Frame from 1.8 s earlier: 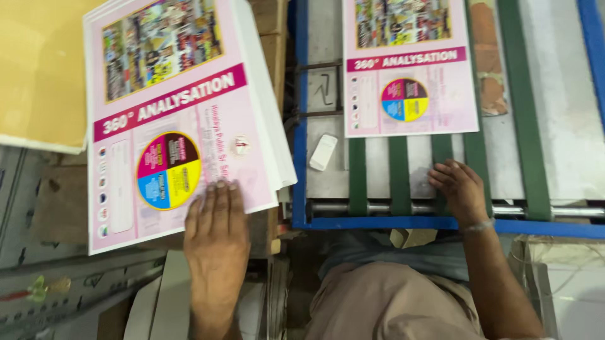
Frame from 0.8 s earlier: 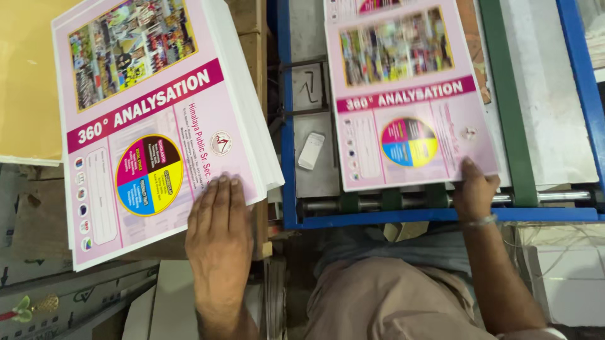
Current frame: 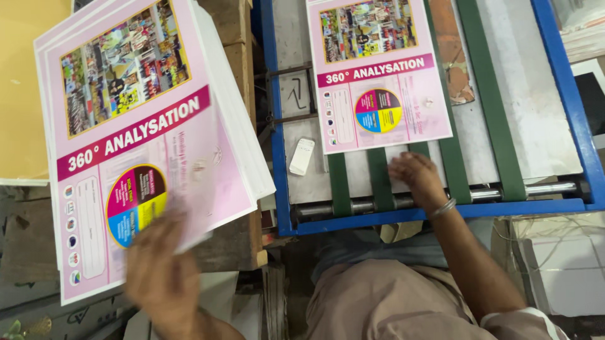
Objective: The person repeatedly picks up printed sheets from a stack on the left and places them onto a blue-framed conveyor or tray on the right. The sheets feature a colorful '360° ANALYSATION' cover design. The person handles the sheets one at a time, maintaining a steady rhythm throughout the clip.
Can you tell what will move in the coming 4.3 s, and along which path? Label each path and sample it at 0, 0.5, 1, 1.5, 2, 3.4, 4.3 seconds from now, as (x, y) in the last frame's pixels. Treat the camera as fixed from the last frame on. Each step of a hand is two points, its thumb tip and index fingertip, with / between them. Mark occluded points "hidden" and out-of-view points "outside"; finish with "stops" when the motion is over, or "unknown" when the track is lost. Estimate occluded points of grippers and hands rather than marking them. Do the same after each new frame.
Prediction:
pink printed cover sheet: (137, 140) (261, 107) (401, 119) (386, 110) (373, 70) (373, 70) hidden
pink printed cover sheet: (232, 189) (232, 189) (232, 189) (149, 140) (154, 135) (386, 116) (383, 52)
pink printed cover sheet: hidden hidden hidden hidden (72, 184) (152, 138) (249, 115)
left hand: (190, 242)/(185, 215) (340, 249)/(323, 215) (229, 215)/(225, 193) (234, 233)/(229, 208) (225, 235)/(220, 206) (230, 224)/(221, 199) (336, 245)/(317, 209)
right hand: (406, 154)/(400, 150) (375, 173)/(366, 156) (459, 181)/(462, 171) (441, 166)/(443, 162) (383, 186)/(368, 177) (441, 174)/(443, 168) (372, 176)/(360, 161)

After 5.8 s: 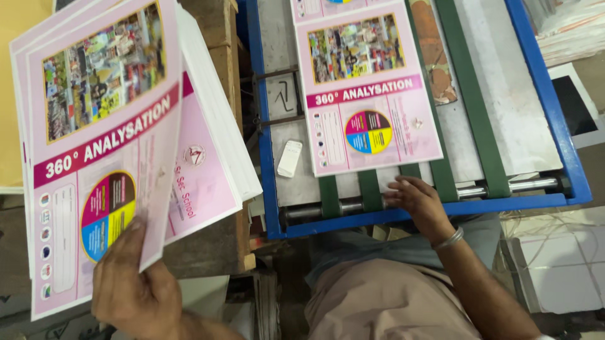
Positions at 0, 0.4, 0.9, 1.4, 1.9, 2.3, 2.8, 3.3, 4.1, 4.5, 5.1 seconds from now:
pink printed cover sheet: (106, 146) (228, 125) (390, 113) (379, 135) (366, 76) (366, 76) (366, 76) (366, 76) hidden hidden hidden
pink printed cover sheet: (200, 161) (200, 161) (200, 161) (127, 141) (129, 137) (200, 130) (381, 91) (383, 139) (374, 69) stops
pink printed cover sheet: hidden hidden hidden hidden hidden (61, 170) (61, 170) (123, 132) (121, 133) (261, 99) (390, 131)
left hand: (168, 242)/(152, 216) (340, 244)/(325, 207) (208, 217)/(203, 195) (201, 230)/(199, 202) (209, 238)/(199, 206) (305, 227)/(294, 192) (212, 219)/(204, 192) (197, 227)/(193, 197) (189, 239)/(180, 205) (325, 251)/(299, 213) (214, 213)/(209, 192)
right hand: (404, 182)/(395, 177) (353, 184)/(344, 165) (451, 174)/(455, 160) (440, 203)/(443, 192) (421, 166)/(414, 163) (363, 205)/(347, 178) (446, 154)/(450, 143) (449, 208)/(450, 200) (388, 191)/(376, 177) (377, 172)/(373, 151) (453, 197)/(457, 183)

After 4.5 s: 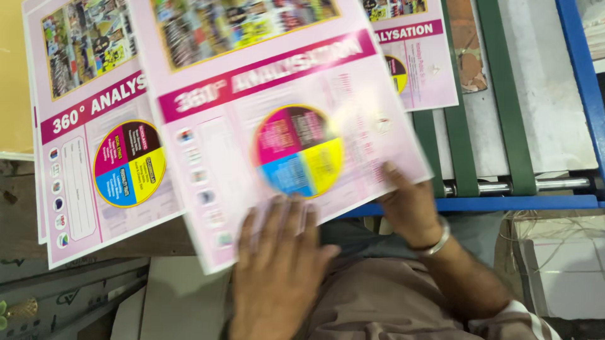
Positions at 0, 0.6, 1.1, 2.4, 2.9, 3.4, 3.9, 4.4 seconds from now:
pink printed cover sheet: (274, 85) (403, 125) (395, 107) (353, 6) (353, 6) hidden hidden hidden
pink printed cover sheet: (99, 123) (99, 123) (137, 115) (405, 92) (397, 118) (391, 54) stops
pink printed cover sheet: hidden hidden hidden (129, 95) (138, 112) (135, 103) (244, 95) (407, 88)
left hand: (332, 246)/(308, 206) (220, 202)/(215, 180) (214, 208)/(210, 186) (218, 192)/(215, 163) (223, 204)/(221, 183) (194, 210)/(190, 186) (351, 238)/(339, 201) (219, 202)/(216, 171)
right hand: (388, 168)/(384, 145) (463, 196)/(468, 182) (450, 173)/(454, 165) (463, 165)/(466, 153) (455, 197)/(458, 188) (425, 172)/(417, 168) (364, 183)/(351, 160) (464, 153)/(470, 139)

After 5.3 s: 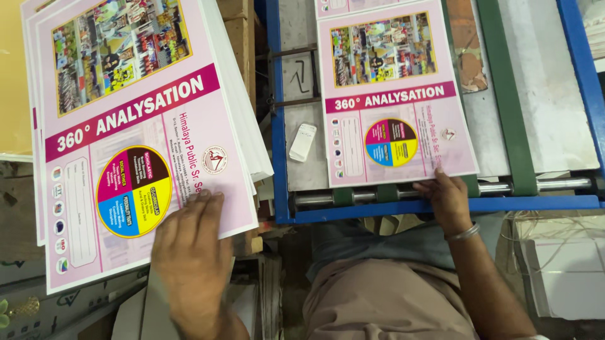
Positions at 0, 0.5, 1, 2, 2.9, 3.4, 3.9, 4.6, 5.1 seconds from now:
pink printed cover sheet: (391, 95) (388, 55) (388, 55) (388, 55) hidden hidden hidden hidden hidden
pink printed cover sheet: (137, 121) (232, 116) (395, 86) (393, 98) (388, 63) (382, 7) (382, 7) hidden hidden
pink printed cover sheet: hidden (75, 146) (75, 146) (135, 116) (369, 78) (400, 142) (393, 102) (376, 6) (376, 6)
pink printed cover sheet: hidden hidden hidden (239, 178) (239, 178) (142, 107) (140, 112) (248, 96) (407, 99)
pink printed cover sheet: hidden hidden hidden hidden hidden hidden hidden (93, 131) (126, 104)
left hand: (216, 228)/(209, 197) (340, 238)/(334, 198) (231, 200)/(217, 174) (188, 229)/(183, 194) (246, 209)/(226, 178) (218, 213)/(219, 187) (227, 225)/(219, 191) (360, 253)/(346, 208) (223, 201)/(219, 171)
right hand: (437, 171)/(431, 167) (373, 219)/(350, 185) (457, 157)/(462, 144) (436, 176)/(427, 171) (444, 151)/(450, 136) (457, 213)/(464, 198) (445, 171)/(443, 166) (372, 180)/(362, 157) (468, 164)/(474, 152)

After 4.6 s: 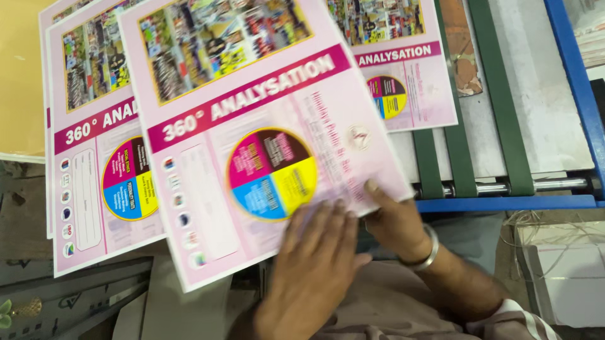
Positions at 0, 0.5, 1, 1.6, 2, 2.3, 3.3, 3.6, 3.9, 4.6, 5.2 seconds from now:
pink printed cover sheet: (253, 106) (406, 106) (396, 134) (385, 71) (385, 71) (385, 71) (385, 71) hidden hidden hidden hidden
pink printed cover sheet: (102, 137) (135, 111) (141, 120) (122, 122) (233, 115) (331, 87) (393, 107) (382, 69) stops
pink printed cover sheet: hidden hidden hidden (203, 169) (203, 169) (203, 169) (144, 118) (122, 115) (227, 118) (403, 113) (394, 114)
pink printed cover sheet: hidden hidden hidden hidden hidden hidden hidden (204, 165) (204, 165) (135, 108) (141, 119)
left hand: (360, 257)/(346, 212) (226, 205)/(223, 176) (215, 213)/(215, 188) (165, 225)/(155, 189) (356, 235)/(350, 192) (269, 222)/(249, 193) (225, 224)/(219, 194) (172, 226)/(162, 191) (338, 233)/(333, 193) (234, 201)/(228, 180) (231, 213)/(224, 191)
right hand: (372, 186)/(363, 163) (468, 170)/(473, 158) (455, 207)/(457, 195) (418, 184)/(409, 178) (363, 205)/(344, 187) (429, 157)/(429, 144) (454, 173)/(455, 165) (419, 181)/(410, 174) (366, 209)/(346, 190) (468, 182)/(469, 171) (460, 182)/(459, 175)

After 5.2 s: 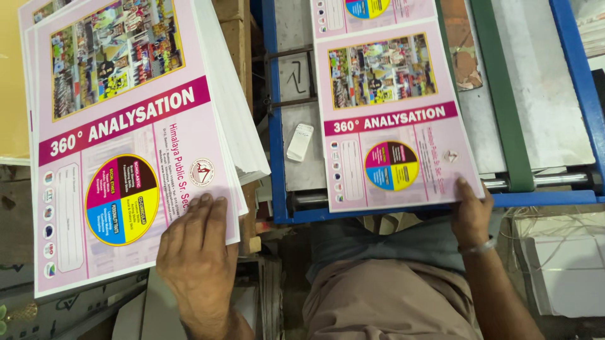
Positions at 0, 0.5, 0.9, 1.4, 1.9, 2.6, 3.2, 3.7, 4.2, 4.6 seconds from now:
pink printed cover sheet: (392, 116) (389, 65) (389, 65) (389, 65) (389, 65) hidden hidden hidden hidden hidden
pink printed cover sheet: (128, 130) (122, 127) (240, 109) (401, 117) (396, 122) (382, 44) (382, 44) (382, 44) (382, 44) hidden
pink printed cover sheet: hidden (31, 195) (31, 195) (115, 115) (129, 121) (122, 132) (260, 95) (401, 122) (391, 99) (380, 67)
pink printed cover sheet: hidden hidden hidden hidden hidden (228, 193) (228, 193) (126, 123) (133, 131) (90, 130)
left hand: (226, 220)/(218, 198) (198, 224)/(186, 200) (336, 250)/(316, 211) (232, 203)/(219, 188) (215, 222)/(210, 193) (181, 246)/(171, 203) (305, 249)/(283, 212) (211, 214)/(209, 195) (220, 228)/(214, 198) (154, 242)/(144, 210)
right hand: (460, 180)/(459, 173) (402, 190)/(389, 178) (381, 178)/(373, 161) (478, 183)/(482, 172) (470, 193)/(472, 182) (462, 162)/(480, 148) (382, 164)/(380, 142) (462, 186)/(468, 172) (443, 163)/(445, 155) (401, 176)/(390, 168)

